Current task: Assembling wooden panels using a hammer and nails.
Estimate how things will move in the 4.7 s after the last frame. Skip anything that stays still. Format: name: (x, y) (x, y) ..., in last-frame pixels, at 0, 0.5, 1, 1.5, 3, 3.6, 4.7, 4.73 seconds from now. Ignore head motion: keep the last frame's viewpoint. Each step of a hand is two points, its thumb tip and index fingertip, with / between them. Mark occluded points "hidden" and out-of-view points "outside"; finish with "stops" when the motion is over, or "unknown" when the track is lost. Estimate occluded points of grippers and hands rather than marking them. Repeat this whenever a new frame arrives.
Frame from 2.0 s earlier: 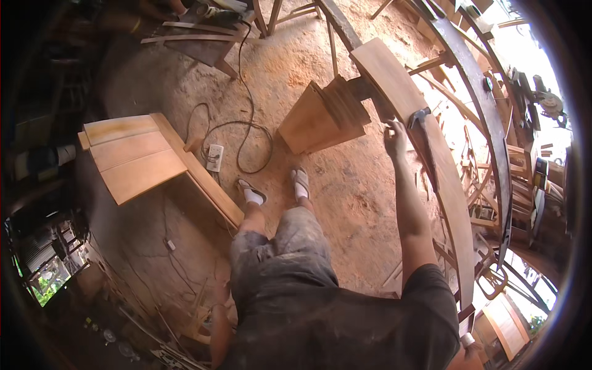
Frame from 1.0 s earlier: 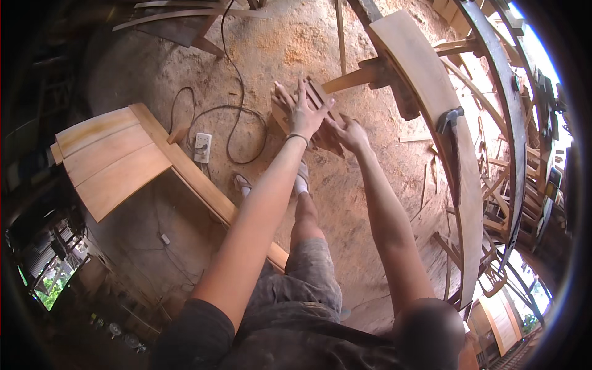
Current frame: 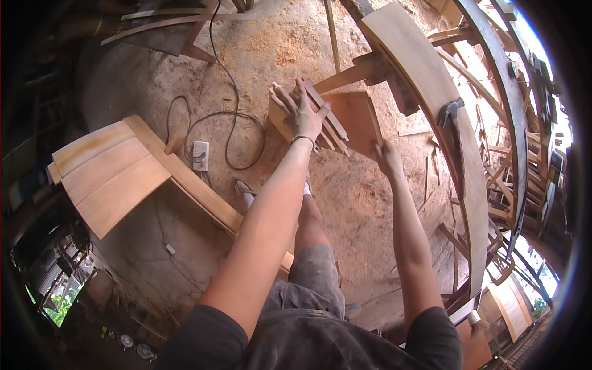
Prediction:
light wooden panel with dark knot: (355, 122) (388, 234) (357, 235) (216, 197) (158, 322) (214, 217) (189, 188) (189, 188)
light wooden panel with yellow streak: (281, 117) (298, 105) (307, 109) stops
stack of wooden panels: (310, 118) (328, 103) (331, 99) stops
left hand: (330, 105)/(297, 78) (358, 84)/(326, 63) (315, 226)/(310, 210) (237, 238)/(245, 225) (166, 365)/(164, 357) (162, 278)/(165, 273) (206, 208)/(209, 199) (205, 207)/(209, 199)
right hand: (373, 142)/(377, 147) (396, 266)/(396, 272) (366, 268)/(371, 269) (242, 275)/(249, 264) (286, 121)/(282, 130) (278, 110)/(289, 114) (136, 249)/(141, 245) (136, 250)/(141, 246)

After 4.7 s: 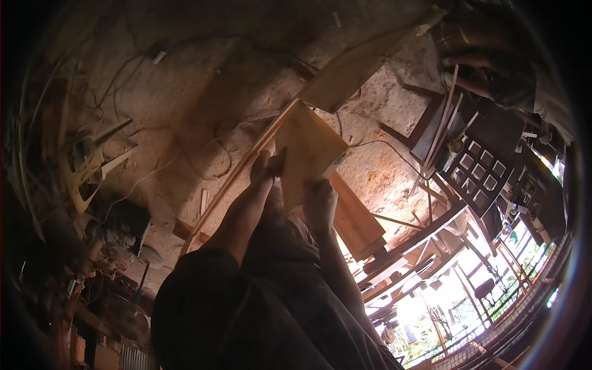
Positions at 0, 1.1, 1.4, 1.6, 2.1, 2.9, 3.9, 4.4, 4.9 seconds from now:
claw hammer with red handle: (359, 294) (359, 294) (359, 294) (359, 294) (359, 294) (359, 294) (363, 291) (349, 289) (367, 210)
light wooden panel with dark knot: (308, 153) (299, 141) (298, 138) (301, 128) (288, 130) (296, 135) (283, 132) (283, 132) (291, 127)
left hand: (273, 151)/(282, 154) (277, 128)/(284, 131) (278, 119)/(285, 119) (300, 109)/(305, 105) (301, 112)/(297, 102) (297, 111)/(294, 91) (236, 208)/(231, 186) (256, 209)/(238, 190) (279, 135)/(268, 123)
right hand: (307, 179)/(311, 184) (298, 150)/(302, 157) (297, 145)/(302, 154) (292, 145)/(298, 152) (306, 169)/(309, 154) (326, 243)/(322, 242) (368, 290)/(371, 286) (355, 274)/(357, 271) (356, 226)/(360, 224)

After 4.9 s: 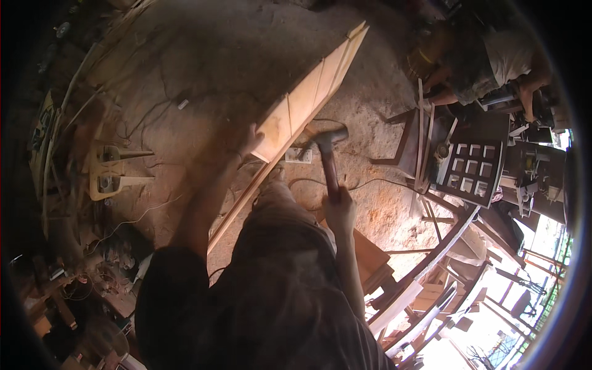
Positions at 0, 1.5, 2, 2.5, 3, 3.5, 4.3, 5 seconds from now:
claw hammer with red handle: (329, 165) (298, 116) (349, 127) (405, 51) (390, 45) (389, 45) (391, 47) (319, 95)
light wooden panel with dark knot: (273, 134) (275, 130) (290, 111) (281, 126) (274, 128) (274, 127) (274, 132) (271, 137)
left hand: (262, 137)/(255, 130) (267, 138)/(261, 139) (288, 120)/(279, 106) (285, 115)/(278, 112) (286, 114)/(276, 112) (289, 111)/(277, 109) (286, 113)/(275, 108) (274, 130)/(265, 131)
right hand: (330, 197)/(335, 196) (313, 142)/(317, 141) (345, 154)/(346, 156) (400, 62)/(403, 66) (393, 56)/(397, 56) (394, 57)/(396, 56) (391, 58)/(396, 58) (333, 112)/(339, 115)

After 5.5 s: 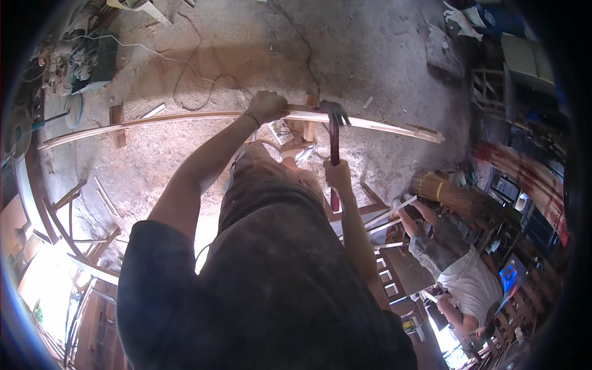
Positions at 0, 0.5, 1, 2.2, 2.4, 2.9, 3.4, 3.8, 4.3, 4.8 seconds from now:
claw hammer with red handle: (334, 146) (333, 149) (290, 143) (369, 195) (417, 197) (423, 165) (400, 168) (306, 213) hidden hidden
light wooden panel with dark knot: (282, 113) (263, 111) (262, 111) (302, 112) (291, 110) (287, 114) (280, 113) (277, 111) (278, 110) (280, 106)
left hand: (286, 115)/(280, 111) (273, 111)/(275, 80) (272, 114)/(269, 106) (314, 119)/(313, 95) (317, 113)/(312, 100) (314, 112)/(309, 98) (311, 112)/(303, 96) (307, 112)/(303, 96) (320, 113)/(310, 103) (227, 170)/(243, 166)
right hand: (325, 160)/(329, 168) (321, 168)/(323, 174) (285, 163)/(290, 169) (359, 203)/(359, 205) (409, 199)/(406, 204) (420, 175)/(421, 176) (400, 183)/(398, 182) (303, 217)/(299, 221) (209, 241)/(205, 242) (165, 226)/(161, 226)

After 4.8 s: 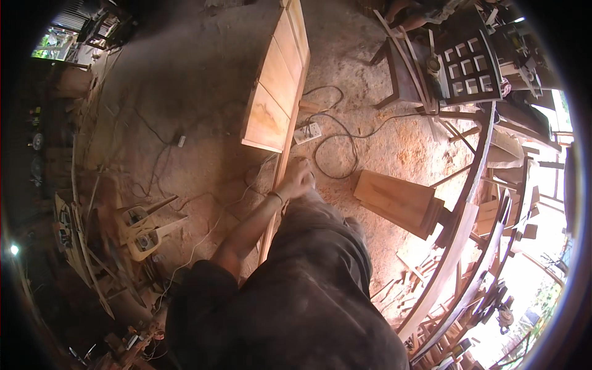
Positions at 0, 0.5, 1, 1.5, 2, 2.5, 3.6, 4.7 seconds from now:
claw hammer with red handle: hidden hidden hidden (426, 281) (441, 280) stops
light wooden panel with yellow streak: (395, 199) (395, 199) (395, 199) (395, 199) (395, 199) (400, 201) (397, 246) (305, 214)
left hand: (311, 182)/(312, 166) (308, 224)/(302, 215) (290, 220)/(288, 223) (322, 222)/(318, 218) (344, 248)/(339, 241) (304, 292)/(301, 288) (343, 265)/(341, 247) (249, 233)/(260, 213)
right hand: (354, 271)/(353, 275) (339, 300)/(337, 303) (328, 302)/(326, 305) (412, 291)/(421, 290) (431, 267)/(436, 263) (407, 215)/(409, 218) (403, 261)/(398, 260) (398, 226)/(386, 218)

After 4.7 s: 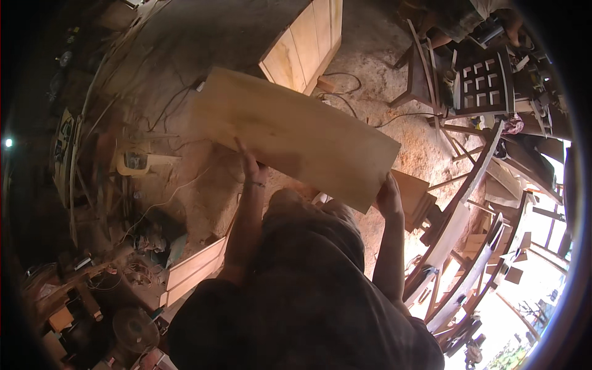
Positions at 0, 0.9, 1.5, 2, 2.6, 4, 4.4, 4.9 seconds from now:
light wooden panel with yellow streak: (296, 136) (267, 142) (261, 142) (265, 127) (203, 75) (251, 128) (249, 124) (260, 114)
left hand: (237, 138)/(253, 128) (265, 150)/(278, 153) (247, 140)/(259, 144) (262, 138)/(270, 141) (192, 87)/(185, 88) (258, 134)/(268, 138) (257, 132)/(267, 136) (258, 124)/(268, 127)
right hand: (386, 173)/(375, 167) (253, 143)/(245, 133) (239, 138)/(235, 133) (242, 131)/(240, 131) (248, 75)/(251, 72) (227, 88)/(229, 97) (226, 81)/(227, 89) (249, 60)/(247, 69)

